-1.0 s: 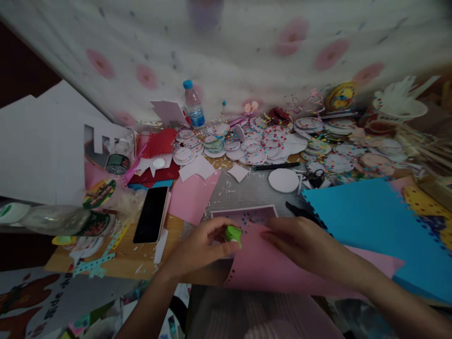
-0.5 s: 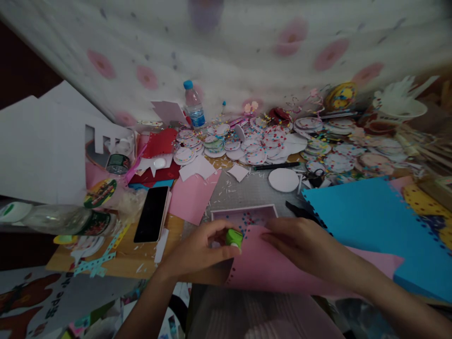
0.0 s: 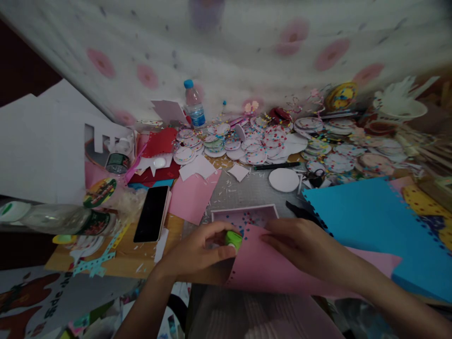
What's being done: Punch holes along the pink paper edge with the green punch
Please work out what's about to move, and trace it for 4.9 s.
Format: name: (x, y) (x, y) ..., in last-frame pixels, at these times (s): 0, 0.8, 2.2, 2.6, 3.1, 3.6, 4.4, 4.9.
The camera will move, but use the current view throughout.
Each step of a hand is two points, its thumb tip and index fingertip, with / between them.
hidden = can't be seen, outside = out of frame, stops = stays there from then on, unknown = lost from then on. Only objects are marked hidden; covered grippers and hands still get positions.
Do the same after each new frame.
small green paper punch: (234, 239) (235, 238) (242, 237) (237, 237) (231, 222) (237, 227) (237, 232) (239, 236)
pink paper sheet with punched edges: (297, 267) (298, 266) (306, 270) (305, 274) (305, 275) (302, 271) (297, 265) (297, 267)
left hand: (236, 251)/(239, 233) (241, 251)/(243, 232) (242, 245)/(249, 230) (241, 248)/(244, 232) (228, 219)/(238, 219) (239, 226)/(244, 226) (241, 239)/(243, 233) (246, 248)/(245, 231)
right hand: (264, 235)/(280, 251) (264, 234)/(276, 249) (249, 244)/(244, 229) (276, 236)/(284, 244) (278, 235)/(291, 247) unknown

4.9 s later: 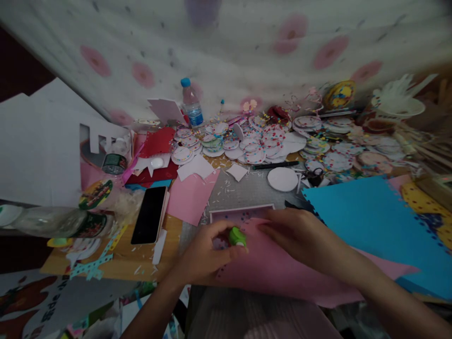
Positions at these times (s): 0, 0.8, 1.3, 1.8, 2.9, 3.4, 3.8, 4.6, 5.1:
small green paper punch: (237, 237) (241, 237) (241, 233) (233, 235) (241, 238) (241, 238) (243, 238) (234, 236) (225, 220)
pink paper sheet with punched edges: (297, 268) (302, 269) (307, 269) (302, 269) hidden hidden (305, 274) (311, 280) (292, 289)
left hand: (244, 249)/(244, 232) (247, 246)/(246, 232) (242, 242)/(245, 228) (240, 247)/(239, 230) (247, 249)/(246, 231) (246, 246)/(246, 234) (243, 248)/(250, 236) (230, 243)/(242, 230) (220, 217)/(235, 222)
right hand: (264, 224)/(272, 239) (262, 231)/(263, 229) (245, 247)/(240, 227) (270, 231)/(263, 231) unknown

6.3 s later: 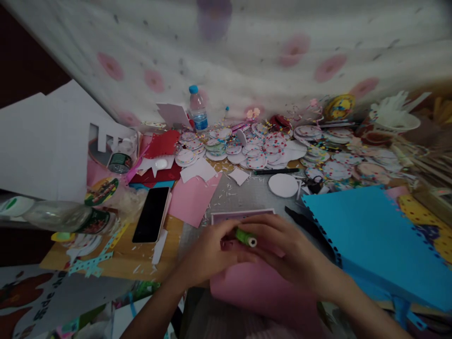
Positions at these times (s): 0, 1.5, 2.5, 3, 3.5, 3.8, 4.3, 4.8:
small green paper punch: (245, 237) (274, 206) (248, 225) (248, 231) (249, 235) (249, 234) (249, 226) (254, 211)
pink paper sheet with punched edges: (261, 287) (261, 278) (265, 274) (261, 276) (260, 281) (259, 283) (259, 270) (250, 279)
left hand: (255, 256)/(252, 228) (241, 237)/(243, 242) (243, 231)/(243, 244) (242, 232)/(243, 242) (240, 235)/(241, 245) (254, 249)/(244, 226) (246, 244)/(237, 208) (212, 267)/(212, 257)
right hand: (253, 244)/(240, 231) (266, 214)/(269, 197) (247, 228)/(245, 220) (251, 244)/(247, 235) (251, 251)/(256, 243) (250, 248)/(252, 242) (249, 239)/(249, 234) (252, 206)/(252, 216)

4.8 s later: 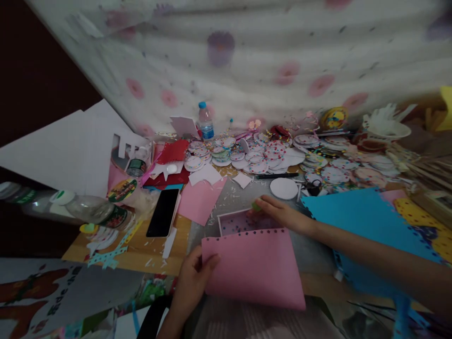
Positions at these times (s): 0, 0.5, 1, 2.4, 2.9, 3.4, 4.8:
small green paper punch: (256, 206) (266, 209) (263, 211) hidden hidden (323, 195) (243, 207)
pink paper sheet with punched edges: (253, 266) (233, 288) outside (294, 219) (275, 230) (270, 236) (277, 250)
shallow pink box of confetti: (246, 223) (254, 231) (252, 223) (253, 206) stops
left hand: (219, 254)/(218, 248) (198, 289)/(197, 275) (171, 324)/(175, 306) (217, 208)/(215, 212) (209, 209)/(208, 215) (226, 218)/(228, 228) (238, 219)/(240, 231)
right hand: (254, 201)/(254, 212) (269, 206)/(262, 214) (260, 216)/(258, 216) unknown

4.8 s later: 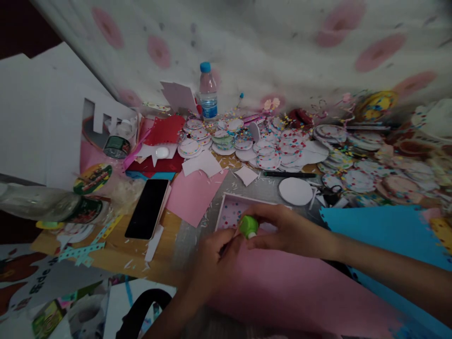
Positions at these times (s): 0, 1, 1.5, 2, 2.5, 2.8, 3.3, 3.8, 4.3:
small green paper punch: (249, 226) (245, 225) (248, 216) (252, 207) (255, 231) (253, 228) (252, 227) (250, 231) (255, 231)
pink paper sheet with punched edges: (290, 292) (289, 289) (289, 279) (282, 287) (287, 288) (287, 284) (286, 284) (286, 283) (285, 279)
shallow pink box of confetti: (237, 213) (237, 213) (237, 213) (257, 227) (251, 219) stops
left hand: (240, 236)/(240, 251) (239, 234)/(236, 250) (231, 234)/(230, 248) (231, 245)/(225, 262) (235, 243)/(233, 259) (233, 240)/(229, 257) (234, 239)/(227, 257) (236, 237)/(237, 253) (233, 236)/(228, 253)

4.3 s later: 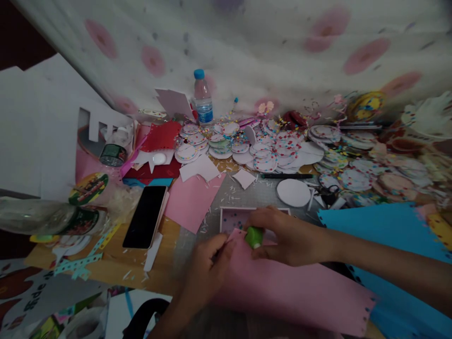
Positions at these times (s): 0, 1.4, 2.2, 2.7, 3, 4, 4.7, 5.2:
small green paper punch: (254, 236) (257, 244) (256, 222) (260, 215) (262, 220) (267, 244) (261, 247) (260, 250)
pink paper sheet with punched edges: (287, 285) (284, 287) (279, 282) (279, 282) (278, 282) (277, 286) stops
left hand: (233, 242)/(228, 260) (225, 241)/(227, 255) (217, 241)/(214, 258) (217, 241)/(215, 257) (216, 241)/(211, 259) (224, 252)/(227, 246) (221, 250)/(225, 245) (221, 249)/(225, 245)
right hand: (250, 255)/(256, 245) (261, 259)/(262, 253) (256, 213)/(253, 233) (261, 203)/(252, 223) (262, 208)/(252, 220) (268, 264)/(268, 250) (262, 274)/(261, 255) (264, 277)/(256, 258)

